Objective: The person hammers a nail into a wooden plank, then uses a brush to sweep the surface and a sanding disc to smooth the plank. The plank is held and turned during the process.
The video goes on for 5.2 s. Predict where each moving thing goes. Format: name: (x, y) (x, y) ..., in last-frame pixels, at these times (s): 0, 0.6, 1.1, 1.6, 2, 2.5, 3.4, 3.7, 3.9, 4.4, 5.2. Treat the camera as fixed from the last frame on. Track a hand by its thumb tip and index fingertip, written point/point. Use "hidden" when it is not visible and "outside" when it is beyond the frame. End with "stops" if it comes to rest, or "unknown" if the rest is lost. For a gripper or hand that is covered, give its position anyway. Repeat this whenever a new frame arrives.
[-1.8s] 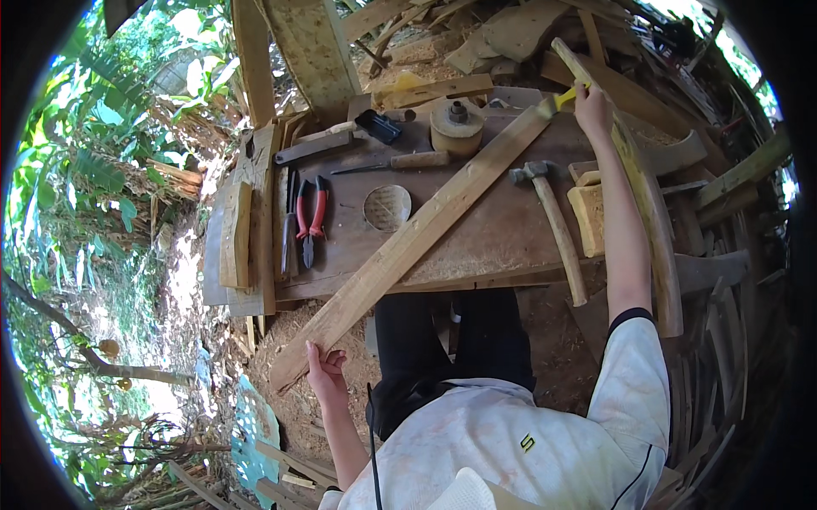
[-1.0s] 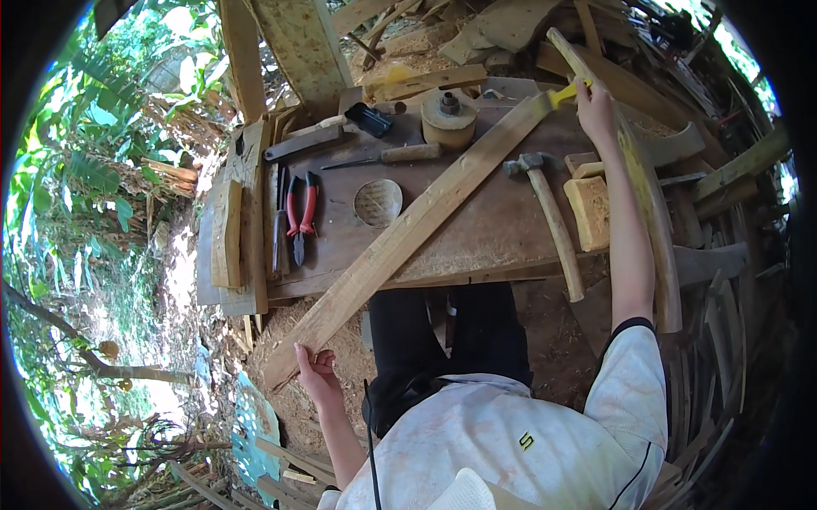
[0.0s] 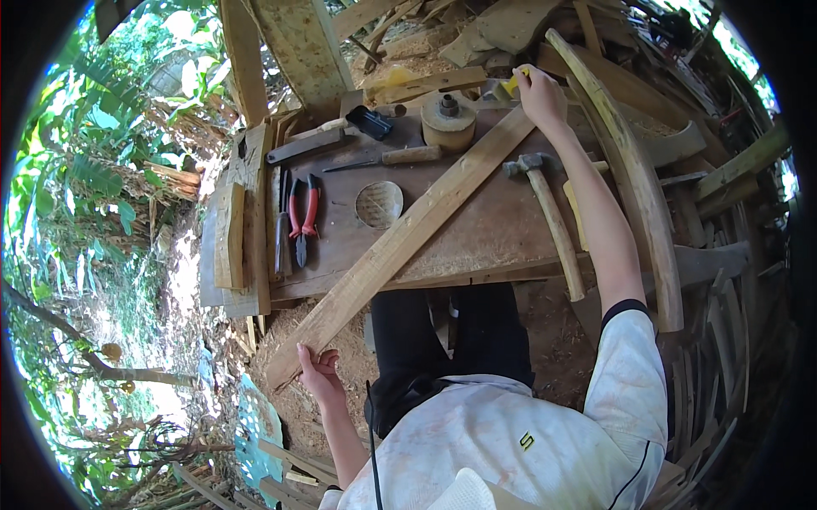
yellow-handled paintbrush: (512, 85) (509, 87) (530, 86) (525, 82) (521, 76) (517, 79) (523, 89) (545, 112) (498, 155) (521, 126) (553, 105)
left hand: (298, 346)/(311, 344) (298, 345)/(311, 343) (298, 341)/(312, 336) (325, 350)/(342, 337) (351, 340)/(354, 320) (347, 331)/(363, 316) (293, 346)/(321, 323) (295, 345)/(316, 325) (288, 351)/(308, 329) (291, 355)/(311, 336) (286, 359)/(305, 340)
right hand: (511, 70)/(514, 75) (515, 60)/(521, 68) (538, 61)/(542, 67) (526, 59)/(531, 66) (522, 56)/(529, 62) (523, 55)/(526, 61) (540, 55)/(538, 69) (556, 93)/(555, 97) (504, 144)/(501, 142) (539, 94)/(542, 99) (553, 87)/(558, 87)

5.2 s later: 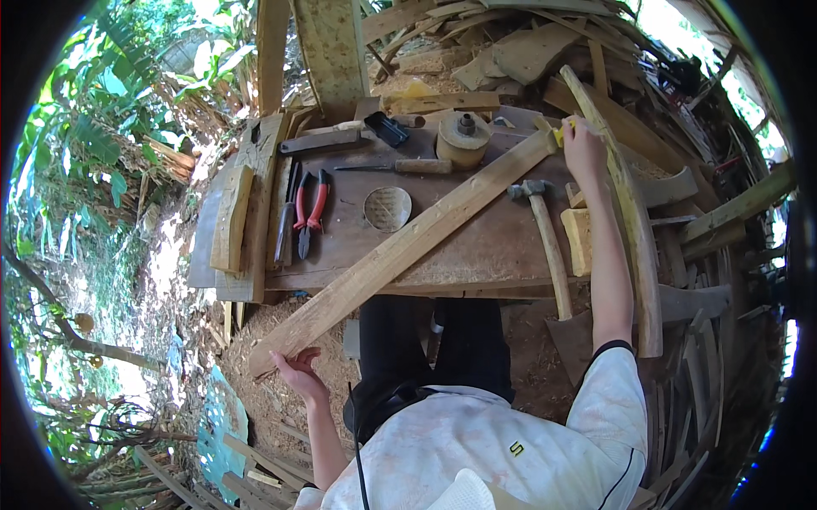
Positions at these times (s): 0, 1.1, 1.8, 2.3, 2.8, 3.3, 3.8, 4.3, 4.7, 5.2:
long thin wooden plank: (408, 246) (411, 232) (387, 259) (388, 259) (371, 268) (395, 255) (395, 253) (401, 250) (392, 257) (388, 260)
yellow-handled paintbrush: (558, 136) (416, 232) (324, 305) (258, 359) (362, 287) (518, 151) (527, 138) (537, 136) (402, 233) (313, 351)
left hand: (269, 353)/(290, 336) (269, 353)/(287, 331) (276, 384)/(277, 359) (268, 404)/(264, 362) (265, 394)/(289, 359) (263, 377)/(287, 346) (264, 375)/(288, 346) (265, 370)/(288, 345) (270, 365)/(289, 348) (263, 375)/(285, 349)
right hand: (560, 120)/(564, 121) (388, 276)/(392, 271) (288, 387)/(286, 380) (267, 382)/(266, 371) (371, 263)/(366, 260) (531, 132)/(530, 132) (557, 107)/(555, 114) (541, 119)/(542, 119) (411, 227)/(418, 225) (324, 350)/(325, 342)

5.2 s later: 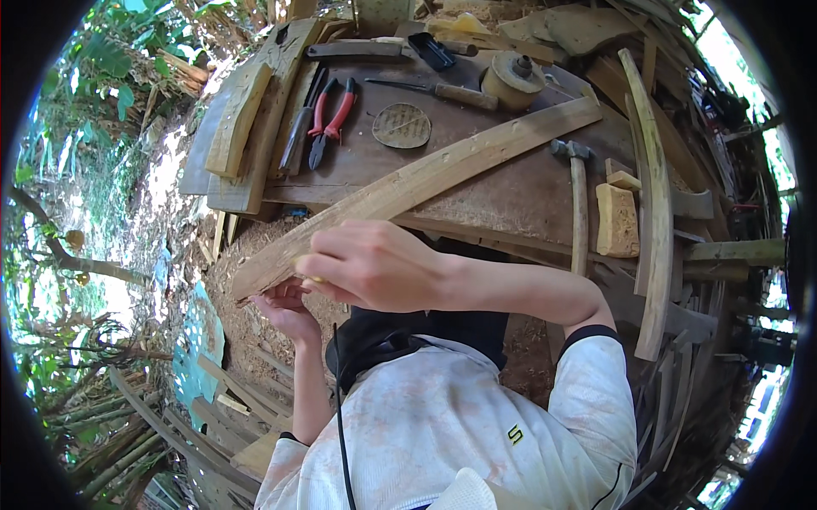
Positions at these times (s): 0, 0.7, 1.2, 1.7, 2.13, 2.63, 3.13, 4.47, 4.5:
long thin wooden plank: (406, 189) (363, 211) (371, 209) (400, 192) (401, 193) (381, 196) (363, 214) (414, 184) (414, 183)
yellow-handled paintbrush: (310, 277) (346, 205) (351, 188) (402, 161) (412, 162) (363, 218) (346, 204) (606, 95) (602, 89)
left hand: (247, 298)/(275, 270) (251, 304)/(284, 276) (256, 304)/(292, 282) (257, 304)/(294, 282) (256, 304)/(292, 280) (256, 305)/(292, 282) (257, 306)/(294, 283) (251, 299)/(279, 271) (251, 299)/(279, 271)
right hand: (323, 278)/(326, 269) (353, 234)/(360, 223) (356, 212)/(360, 207) (397, 163)/(404, 163) (411, 159)/(418, 159) (370, 203)/(375, 203) (350, 215)/(353, 203) (608, 82)/(607, 80) (612, 79)/(611, 77)

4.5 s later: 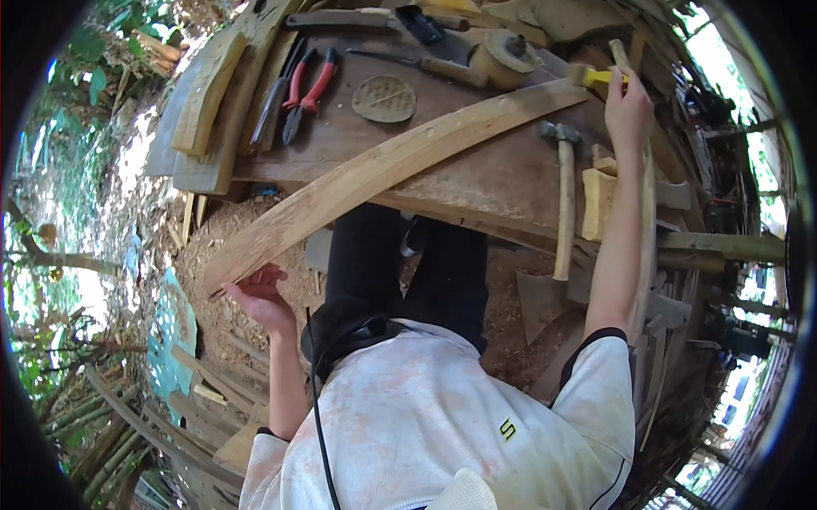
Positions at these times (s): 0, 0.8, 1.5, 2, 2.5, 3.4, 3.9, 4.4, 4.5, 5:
long thin wooden plank: (393, 161) (412, 140) (408, 130) (430, 118) (408, 122) (393, 148) (395, 156) (386, 163) stops
yellow-handled paintbrush: (595, 76) (630, 84) (599, 199) (562, 200) (556, 201) (458, 148) (366, 183) (245, 313) (238, 295) (226, 276)
left hand: (222, 287)/(250, 255) (219, 251)/(238, 234) (179, 275)/(213, 224) (147, 241)/(182, 182) (189, 212)/(202, 186) (239, 237)/(258, 225) (313, 265)/(323, 252) (341, 283)/(343, 272) (340, 282)/(342, 272) (319, 262)/(327, 257)
right hand: (607, 68)/(605, 66) (665, 101)/(652, 90) (643, 236)/(629, 219) (605, 230)/(589, 216) (598, 229)/(582, 217) (427, 183)/(436, 161) (361, 226)/(364, 204) (273, 323)/(261, 304) (272, 320)/(261, 298) (250, 311)/(234, 296)

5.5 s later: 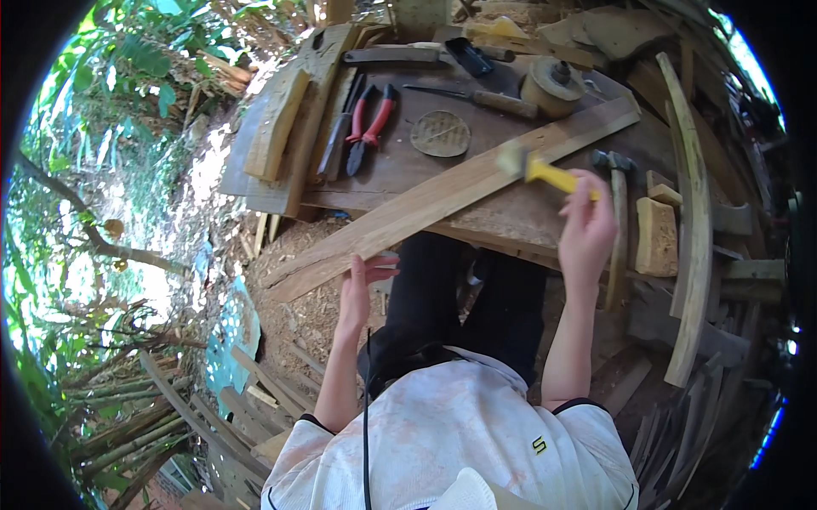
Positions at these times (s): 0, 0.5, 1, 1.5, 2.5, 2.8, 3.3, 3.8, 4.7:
long thin wooden plank: (447, 193) (454, 194) (459, 192) (461, 189) (455, 189) (450, 187) (462, 186) (467, 175) (467, 175)
yellow-handled paintbrush: (541, 171) (564, 154) (616, 127) (640, 105) (496, 172) (478, 175) (363, 236) (540, 173) (623, 147)
left hand: (350, 254)/(390, 259) (357, 250)/(390, 250) (360, 249)/(396, 248) (358, 250)/(393, 249) (353, 250)/(392, 251) (364, 260)/(394, 257) (371, 264)/(370, 256) (400, 271)/(401, 260) (447, 188)/(430, 168)
right hand: (572, 184)/(565, 175) (599, 164)/(593, 158) (633, 123)/(632, 121) (658, 94)/(656, 99) (527, 168)/(531, 161) (464, 214)/(469, 213) (364, 281)/(362, 267) (583, 208)/(573, 190) (547, 214)/(552, 198)

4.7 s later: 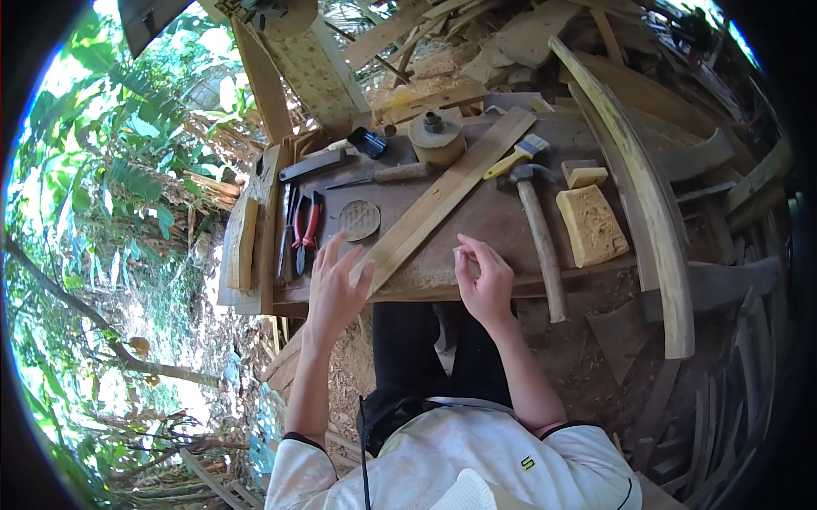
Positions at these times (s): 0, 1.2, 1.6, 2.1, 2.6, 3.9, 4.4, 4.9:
long thin wooden plank: (408, 232) (408, 232) (401, 243) (378, 262) (380, 256) (400, 257) stops
round sanding disc: (359, 219) (459, 265) (463, 247) (463, 254) (481, 232) (433, 218) (470, 188) (452, 193)
left hand: (370, 264)/(357, 251) (392, 320)/(401, 301) (312, 336)/(325, 321) (268, 390)/(241, 363) (228, 416)/(221, 378) (241, 409)/(231, 390) (242, 408)/(227, 389) (233, 410)/(221, 390)
right hand: (462, 254)/(462, 238) (457, 266)/(464, 263) (468, 248)/(463, 240) (469, 255)/(463, 245) (470, 250)/(463, 225) (419, 240)/(414, 223) (443, 214)/(441, 199) (445, 196)/(447, 187)

